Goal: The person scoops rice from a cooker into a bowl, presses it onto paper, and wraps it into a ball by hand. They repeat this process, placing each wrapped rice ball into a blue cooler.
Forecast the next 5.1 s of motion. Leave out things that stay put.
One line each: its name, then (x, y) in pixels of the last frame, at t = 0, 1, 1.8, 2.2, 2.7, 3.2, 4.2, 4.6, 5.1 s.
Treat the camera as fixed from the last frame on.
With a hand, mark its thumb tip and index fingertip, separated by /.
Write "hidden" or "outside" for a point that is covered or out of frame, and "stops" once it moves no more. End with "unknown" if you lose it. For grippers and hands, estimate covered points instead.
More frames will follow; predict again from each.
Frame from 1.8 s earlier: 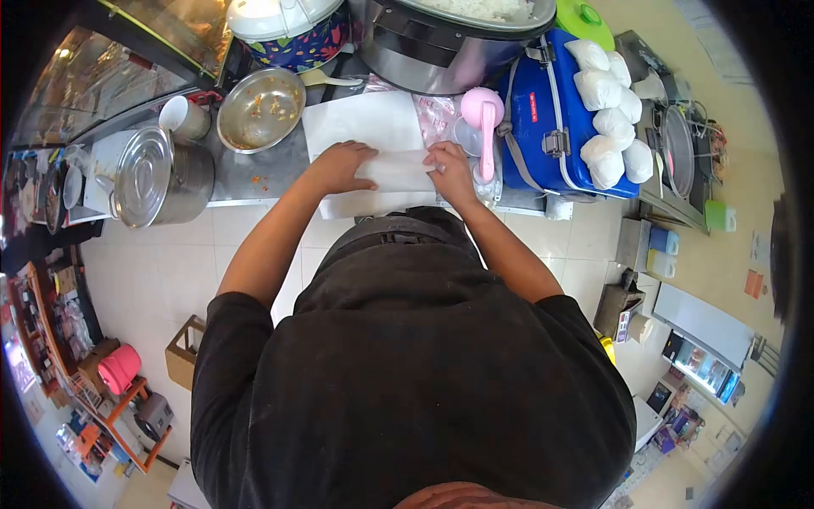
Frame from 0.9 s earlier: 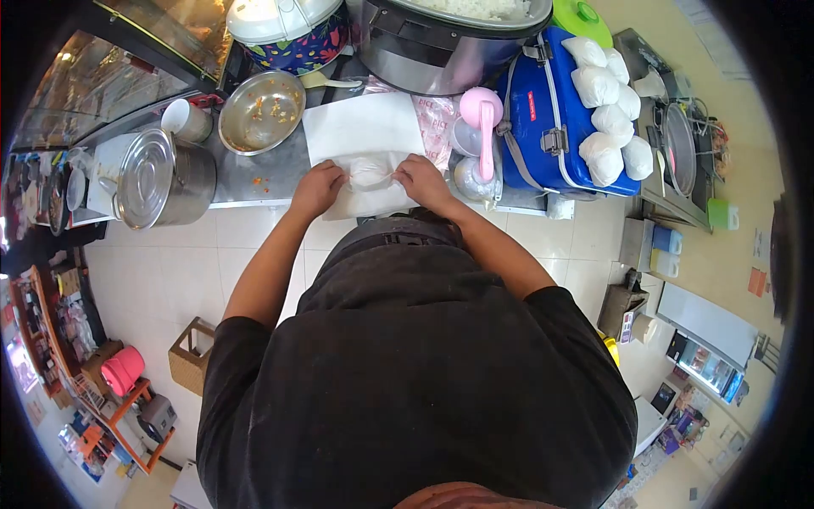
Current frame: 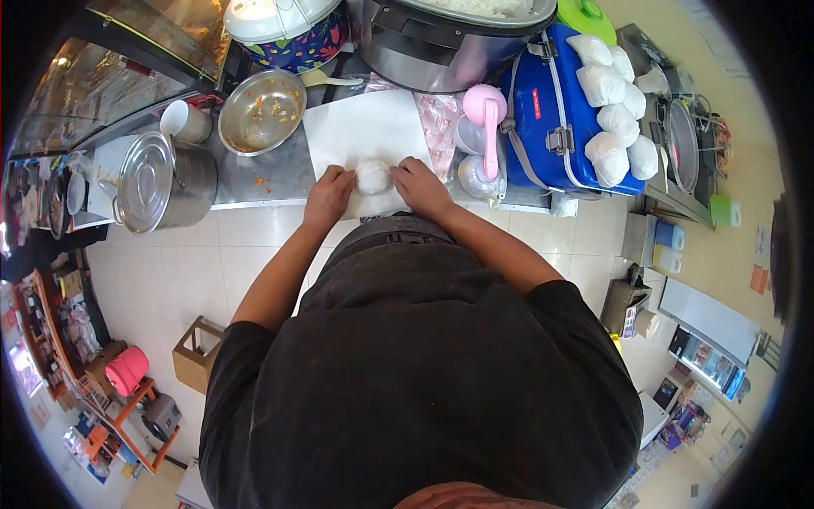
pink rice scoop: (486, 108) (486, 108) (486, 108) (486, 108) (473, 111) outside outside (411, 104) (374, 149)
paper-wrapped rice ball: (373, 177) (397, 159) (633, 68) stops
mound of white rice: hidden hidden hidden hidden hidden hidden outside (391, 99) (385, 126)
left hand: (350, 186)/(353, 170) (392, 172)/(393, 120) (370, 162)/(385, 133) (380, 184)/(380, 151) (375, 183)/(372, 154) (373, 180)/(367, 154) (371, 180)/(367, 153) (371, 199)/(364, 176) (369, 209)/(367, 189)
right hand: (397, 183)/(394, 174) (410, 153)/(391, 144) (651, 60)/(642, 63) (647, 75)/(647, 70) (496, 132)/(494, 97) outside outside (426, 111)/(423, 89) (383, 166)/(377, 132)

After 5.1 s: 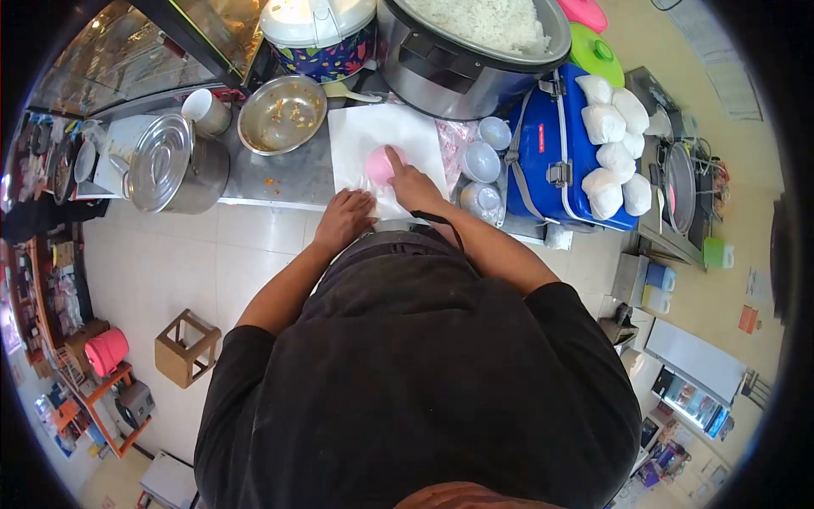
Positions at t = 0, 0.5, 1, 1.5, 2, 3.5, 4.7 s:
pink rice scoop: (384, 165) (491, 132) (493, 139) stops
white rice wrapping paper: (384, 143) (384, 143) (388, 164) (389, 165) (390, 192) (388, 170) (389, 199)
mound of white rice: (398, 144) (390, 165) (390, 165) (391, 165) (391, 197) hidden hidden
left hand: (373, 222)/(373, 203) (367, 203)/(364, 199) (364, 191)/(364, 184) (365, 194)/(363, 183) (352, 219)/(348, 214) (357, 151)/(367, 123) (368, 215)/(371, 195)
right hand: (391, 182)/(389, 149) (496, 148)/(509, 117) (415, 212)/(413, 193) (423, 187)/(424, 184) (446, 215)/(447, 211) (417, 151)/(422, 143) (411, 210)/(408, 195)

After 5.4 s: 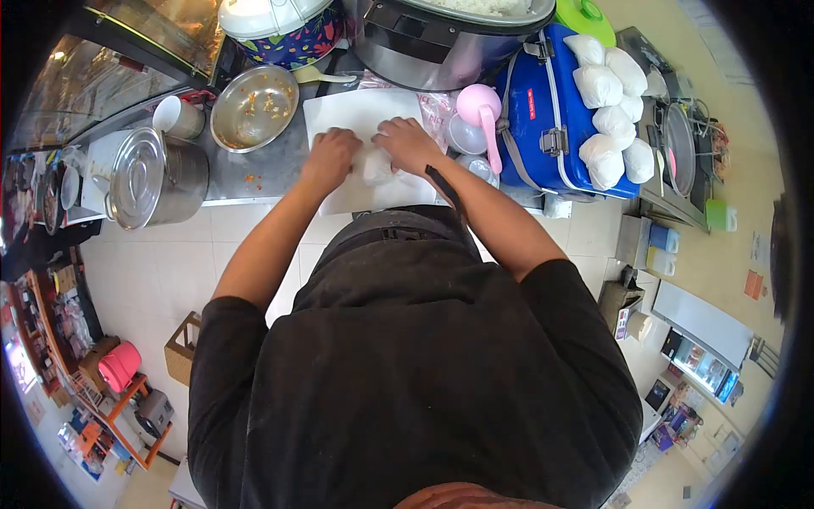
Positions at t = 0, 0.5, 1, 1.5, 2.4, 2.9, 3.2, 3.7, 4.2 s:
pink rice scoop: (480, 108) (480, 108) (480, 108) (480, 108) (480, 108) (480, 108) (473, 106) (471, 31) outside
white rice wrapping paper: (373, 163) (373, 174) (372, 176) (405, 149) (637, 112) (643, 119) stops
left hand: (353, 155)/(352, 147) (352, 173)/(349, 169) (351, 177)/(354, 157) (393, 165)/(390, 118) (367, 166)/(372, 136) (373, 164)/(378, 135) (372, 177)/(369, 141) stops
right hand: (389, 161)/(380, 144) (395, 172)/(389, 163) (394, 188)/(389, 169) (409, 157)/(405, 135) (644, 107)/(646, 105) (595, 115)/(623, 93) (470, 122)/(486, 96) (507, 40)/outside outside

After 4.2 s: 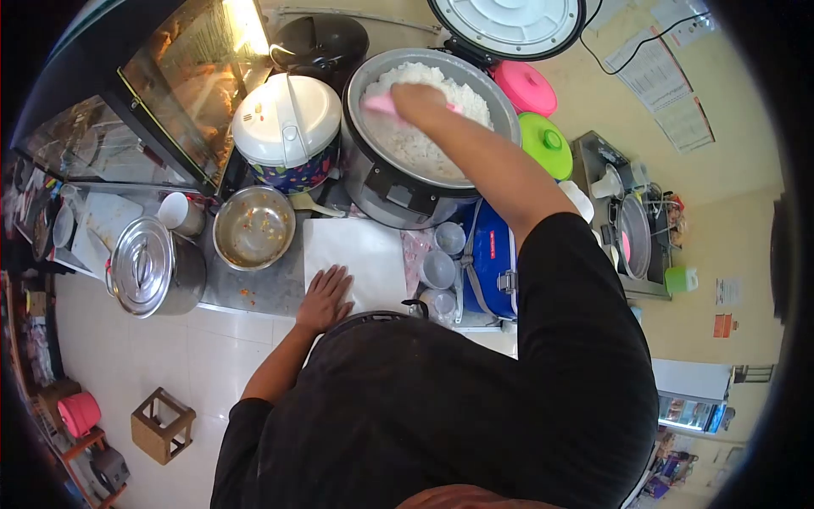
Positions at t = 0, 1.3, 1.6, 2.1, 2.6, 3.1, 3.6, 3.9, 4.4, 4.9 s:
pink rice scoop: (382, 104) (405, 132) (421, 157) (410, 129) (347, 284) (355, 277) (434, 244) (450, 245) stops
white rice wrapping paper: (356, 263) (356, 263) (356, 263) (356, 263) (356, 263) (356, 263) (356, 263) (358, 277) stops
mound of white rice: hidden hidden (423, 161) (406, 131) (382, 202) (367, 248) (357, 279) stops
left hand: (351, 304)/(349, 277) (351, 305)/(350, 279) (351, 304)/(349, 278) (350, 305)/(349, 279) (337, 331)/(338, 305) (333, 326)/(335, 308) (330, 318)/(329, 313) (333, 308)/(332, 297) (337, 314)/(334, 295) (325, 314)/(324, 308)
right hand: (399, 101)/(400, 100) (436, 140)/(437, 131) (456, 162)/(446, 153) (432, 178)/(430, 172) (367, 287)/(360, 261) (375, 293)/(365, 266) (443, 265)/(452, 239) (450, 273)/(460, 250) (383, 291)/(384, 283) (399, 315)/(402, 305)

